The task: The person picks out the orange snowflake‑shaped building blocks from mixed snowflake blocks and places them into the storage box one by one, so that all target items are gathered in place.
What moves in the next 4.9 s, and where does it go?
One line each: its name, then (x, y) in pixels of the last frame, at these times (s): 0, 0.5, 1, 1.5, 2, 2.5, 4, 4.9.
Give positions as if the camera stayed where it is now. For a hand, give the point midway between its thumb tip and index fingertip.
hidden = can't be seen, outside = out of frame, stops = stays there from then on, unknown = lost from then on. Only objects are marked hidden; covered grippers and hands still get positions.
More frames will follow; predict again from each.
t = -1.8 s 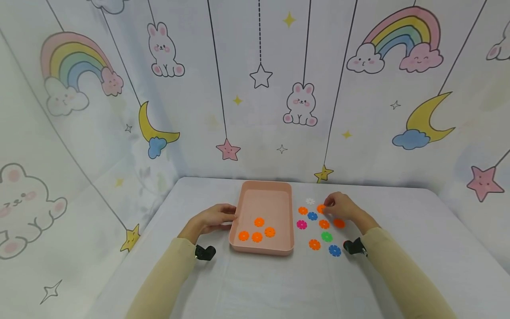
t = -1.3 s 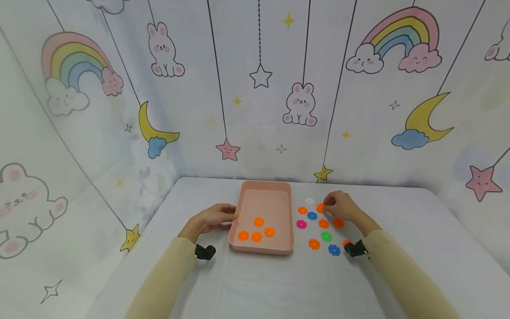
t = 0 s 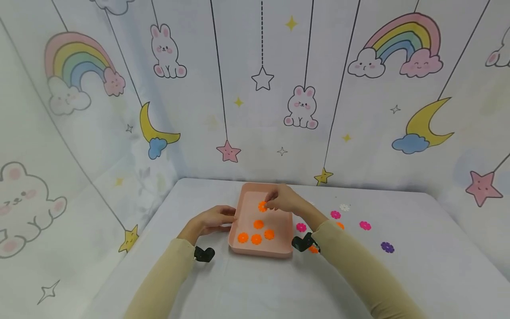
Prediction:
orange snowflake block: (262, 206) (252, 212) (250, 216) stops
right hand: (267, 206) (255, 210) (254, 214) (255, 209) (275, 205) (305, 209) (343, 227) (343, 226)

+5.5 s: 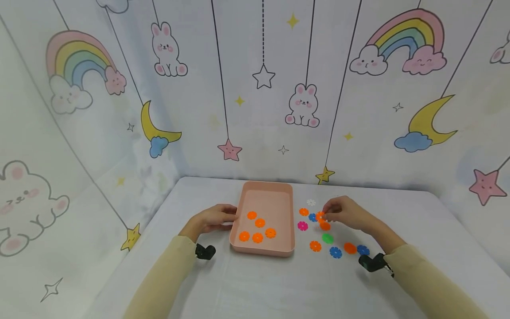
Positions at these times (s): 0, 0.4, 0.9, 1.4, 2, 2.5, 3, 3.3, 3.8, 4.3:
orange snowflake block: (321, 216) (299, 214) (275, 213) (270, 214) stops
right hand: (325, 216) (303, 213) (279, 212) (273, 213) (273, 214) (282, 205) (312, 208) (332, 218) (349, 238) (353, 246)

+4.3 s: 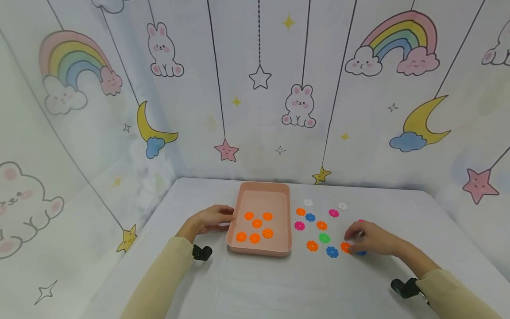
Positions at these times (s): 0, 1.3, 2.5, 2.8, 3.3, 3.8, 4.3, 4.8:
orange snowflake block: (346, 246) (329, 230) (270, 200) (265, 199) (260, 204) stops
right hand: (349, 246) (332, 228) (274, 200) (268, 198) (265, 203) (264, 208) (269, 201) (299, 203)

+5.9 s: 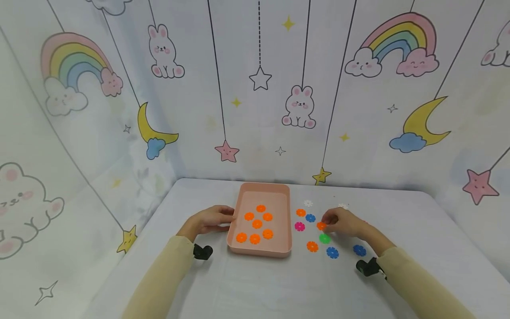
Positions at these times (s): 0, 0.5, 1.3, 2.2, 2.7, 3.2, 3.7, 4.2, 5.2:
orange snowflake block: (321, 226) (321, 226) (321, 225) (281, 204) (273, 203) stops
right hand: (325, 227) (325, 228) (326, 226) (285, 204) (277, 202) (276, 204) (275, 205) (278, 199) (305, 207)

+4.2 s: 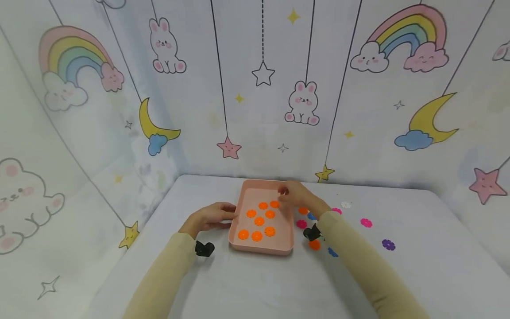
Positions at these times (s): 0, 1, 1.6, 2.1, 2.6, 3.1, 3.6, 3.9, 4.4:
orange snowflake block: (303, 210) (303, 210) (302, 210) (302, 209) (302, 205) (277, 189) (261, 187) (259, 193) (257, 197)
right hand: (281, 196) (308, 205) (307, 210) (306, 209) (305, 204) (280, 189) (265, 188) (263, 193) (263, 196)

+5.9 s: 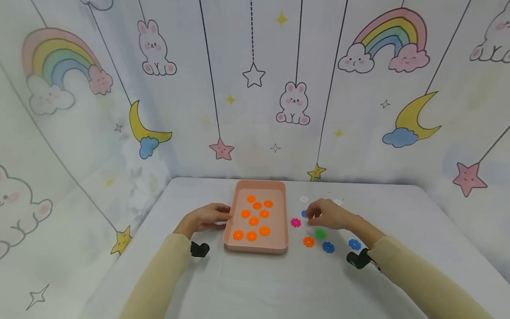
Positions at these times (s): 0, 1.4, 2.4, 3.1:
orange snowflake block: (308, 242) (309, 241) (265, 206) (242, 202)
right hand: (308, 222) (310, 241) (268, 206) (248, 201)

